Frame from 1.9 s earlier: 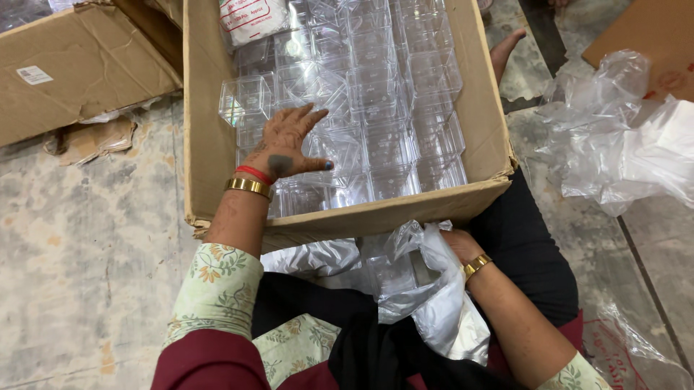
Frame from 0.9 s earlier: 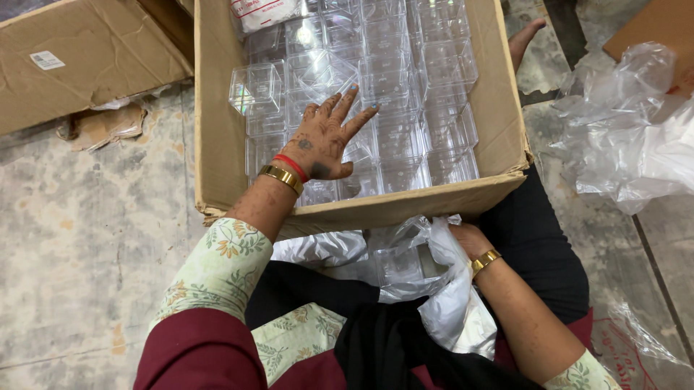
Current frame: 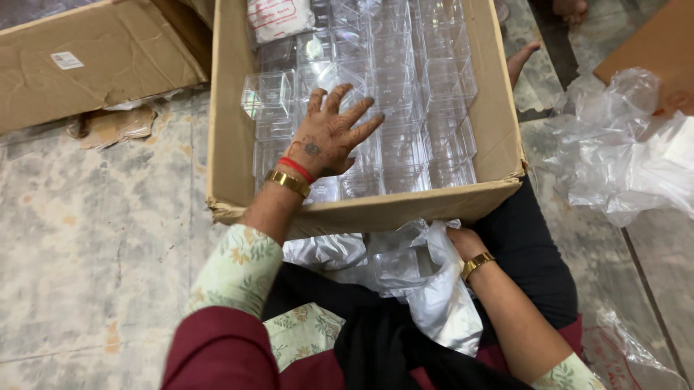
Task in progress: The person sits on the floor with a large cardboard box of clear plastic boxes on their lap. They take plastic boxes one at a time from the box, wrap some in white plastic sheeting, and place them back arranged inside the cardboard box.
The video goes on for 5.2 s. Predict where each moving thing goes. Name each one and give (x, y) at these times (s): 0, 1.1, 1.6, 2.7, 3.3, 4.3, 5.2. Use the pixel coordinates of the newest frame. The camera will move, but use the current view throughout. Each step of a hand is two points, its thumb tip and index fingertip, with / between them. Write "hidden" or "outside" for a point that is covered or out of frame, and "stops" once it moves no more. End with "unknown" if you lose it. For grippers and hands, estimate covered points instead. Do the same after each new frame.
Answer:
bunch of white plastic bags: (442, 290) (444, 287) (479, 333) (445, 310) (448, 301) (460, 305) (451, 299)
clear plastic box: hidden (388, 268) (406, 268) (404, 274) stops
clear plastic box: hidden hidden hidden (331, 70) (362, 62) (422, 102) (415, 111)
left hand: (349, 158)/(382, 116) (377, 254)/(368, 229) (403, 259)/(383, 237) (342, 99)/(316, 79) (379, 84)/(341, 45) (414, 125)/(384, 74) (410, 126)/(406, 84)
right hand: (440, 221)/(431, 219) (435, 218)/(428, 220) (476, 290)/(455, 266) (442, 278)/(441, 254) (444, 278)/(436, 252) (453, 284)/(443, 259) (448, 287)/(435, 258)

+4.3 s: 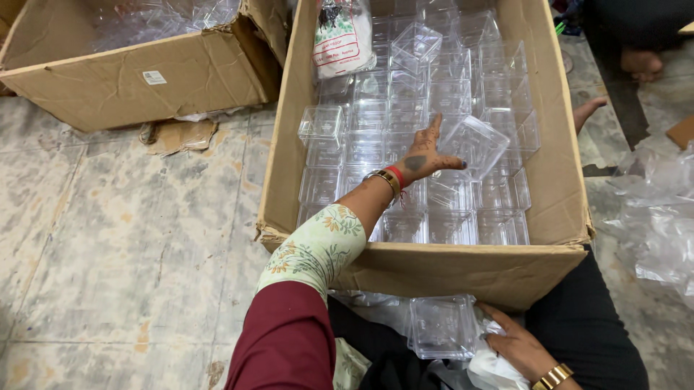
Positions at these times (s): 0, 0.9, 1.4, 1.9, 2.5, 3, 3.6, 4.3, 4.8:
bunch of white plastic bags: (493, 366) (484, 358) (481, 384) (474, 389) (471, 381) (473, 383) (558, 335) outside outside
clear plastic box: (475, 147) (468, 157) (460, 162) (455, 143) (407, 161) stops
clear plastic box: hidden hidden hidden hidden hidden (479, 179) (393, 270) outside outside
left hand: (462, 168)/(436, 115) (460, 170)/(459, 128) (448, 135)/(451, 133) (455, 148)/(439, 117) (464, 236)/(492, 176) (450, 202)/(457, 175) (393, 311)/(371, 274) outside outside
right hand: (487, 340)/(477, 311) (481, 344)/(469, 309) (476, 347)/(469, 310) (471, 351)/(463, 315) (465, 346)/(453, 313) (468, 346)/(454, 313) (565, 342)/(612, 340) outside outside/(494, 354)

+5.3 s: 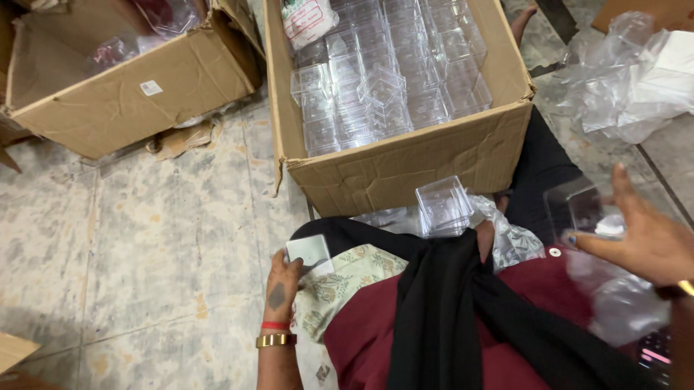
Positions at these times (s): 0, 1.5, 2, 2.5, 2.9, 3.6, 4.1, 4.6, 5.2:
bunch of white plastic bags: (620, 290) (514, 271) (520, 277) (525, 276) (536, 284) (559, 276) (552, 274) (562, 276) (624, 281)
clear plastic box: (573, 212) (452, 257) (450, 258) (458, 260) (459, 256) (453, 244) (462, 263) (449, 249) (435, 204)
left hand: (300, 263)/(290, 248) (446, 270)/(430, 217) (447, 270)/(430, 217) (452, 271)/(437, 218) (455, 271)/(438, 224) (464, 282)/(424, 215) (457, 286)/(451, 232) (437, 262)/(423, 219) (416, 194)/(408, 186)
right hand: (575, 240)/(625, 162) (460, 289)/(461, 214) (459, 285)/(460, 216) (470, 284)/(465, 215) (463, 280)/(461, 219) (451, 284)/(468, 223) (470, 301)/(469, 220) (445, 294)/(463, 229) (505, 245)/(513, 214)

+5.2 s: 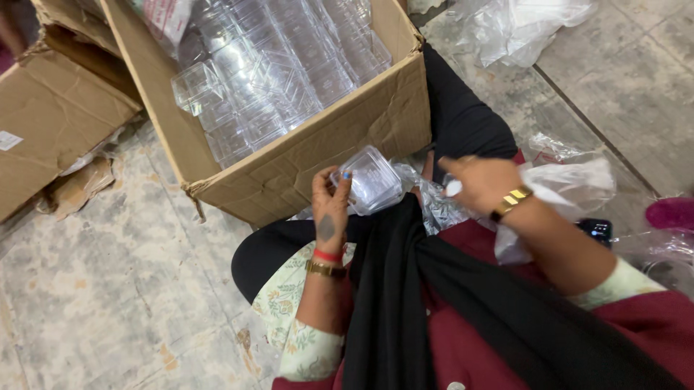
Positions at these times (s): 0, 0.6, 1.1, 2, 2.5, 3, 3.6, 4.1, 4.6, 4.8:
bunch of white plastic bags: (548, 200) (498, 205) (543, 178) (452, 230) (431, 237) (463, 246) (439, 214) (417, 202) (454, 223) (449, 241)
clear plastic box: (369, 178) (373, 177) (373, 177) (373, 177) (373, 177) (373, 177) (371, 177) (366, 178) (374, 214) (393, 217)
thin translucent plastic bag: hidden hidden (394, 212) (411, 226) (416, 235) (389, 244) (375, 206) (353, 202) (380, 225) (393, 217)
left hand: (346, 175)/(338, 168) (376, 202)/(381, 182) (354, 205)/(352, 202) (388, 220)/(394, 221) (394, 225)/(397, 231) (339, 219)/(348, 219) (346, 189)/(336, 172) (317, 188)/(339, 182) (336, 199)/(340, 189) (352, 192)/(352, 180)
right hand: (442, 198)/(443, 165) (529, 197)/(516, 183) (454, 202)/(440, 189) (427, 223)/(413, 195) (428, 209)/(423, 212) (419, 233)/(424, 237) (393, 166)/(376, 149) (404, 179)/(392, 169) (398, 185)/(395, 177) (417, 215)/(404, 187)

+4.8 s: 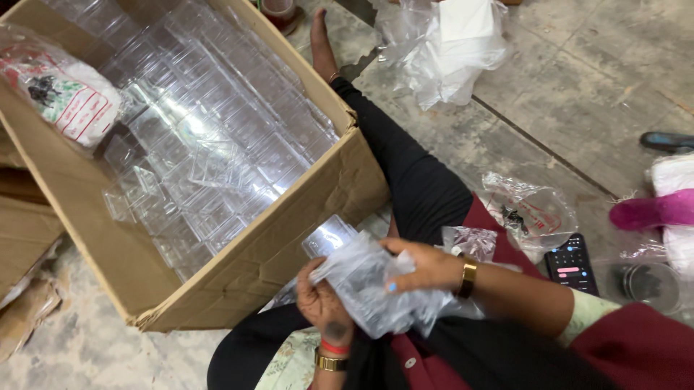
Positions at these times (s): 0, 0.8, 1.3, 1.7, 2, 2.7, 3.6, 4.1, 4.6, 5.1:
bunch of white plastic bags: (434, 298) (454, 203) (416, 270) (407, 286) (413, 287) (450, 281) (436, 268) (459, 272) (433, 253) (430, 247)
clear plastic box: (331, 238) (331, 238) (331, 238) (331, 238) (331, 238) (331, 238) (331, 238) (331, 238) (331, 238) (346, 246)
clear plastic box: (371, 288) (479, 104) stops
thin translucent plastic bag: (371, 288) (478, 105) stops
thin translucent plastic bag: hidden hidden hidden hidden hidden (433, 299) (410, 290) (409, 304) (344, 217) (335, 220)
left hand: (322, 272)/(320, 256) (357, 262)/(328, 239) (384, 271)/(383, 267) (370, 300)/(351, 278) (356, 285)/(363, 287) (384, 257)/(380, 256) (318, 259)/(334, 262) (374, 266)/(382, 277) (330, 247)/(325, 239) (326, 249)/(314, 234)
right hand: (395, 278)/(376, 246) (468, 127)/(467, 116) (410, 228)/(389, 212) (397, 236)/(394, 234) (401, 237)/(395, 236) (416, 264)/(414, 266) (438, 269)/(421, 263) (421, 265)/(403, 259) (379, 209)/(376, 202) (375, 212)/(364, 197)

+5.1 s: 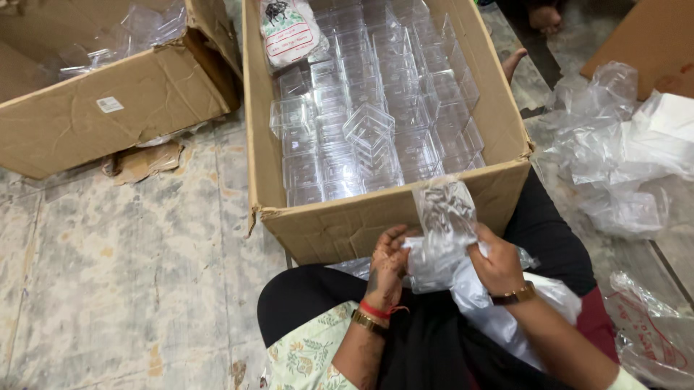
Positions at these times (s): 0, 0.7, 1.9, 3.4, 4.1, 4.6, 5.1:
bunch of white plastic bags: (510, 309) (511, 314) (590, 265) (492, 306) (470, 309) (478, 323) (463, 298)
clear plastic box: (436, 258) (433, 257) (623, 228) (557, 171) stops
thin translucent plastic bag: (441, 230) (444, 244) (622, 223) (562, 165) stops
left hand: (404, 250)/(401, 232) (398, 255)/(404, 241) (404, 244)/(385, 228) (459, 286)/(446, 226) (430, 261)/(431, 267) (402, 251)/(403, 251) (407, 248)/(404, 240)
right hand: (472, 245)/(468, 227) (459, 265)/(460, 262) (635, 219)/(622, 208) (490, 251)/(484, 243) (463, 256)/(458, 256) (459, 282)/(462, 280) (453, 245)/(447, 234)

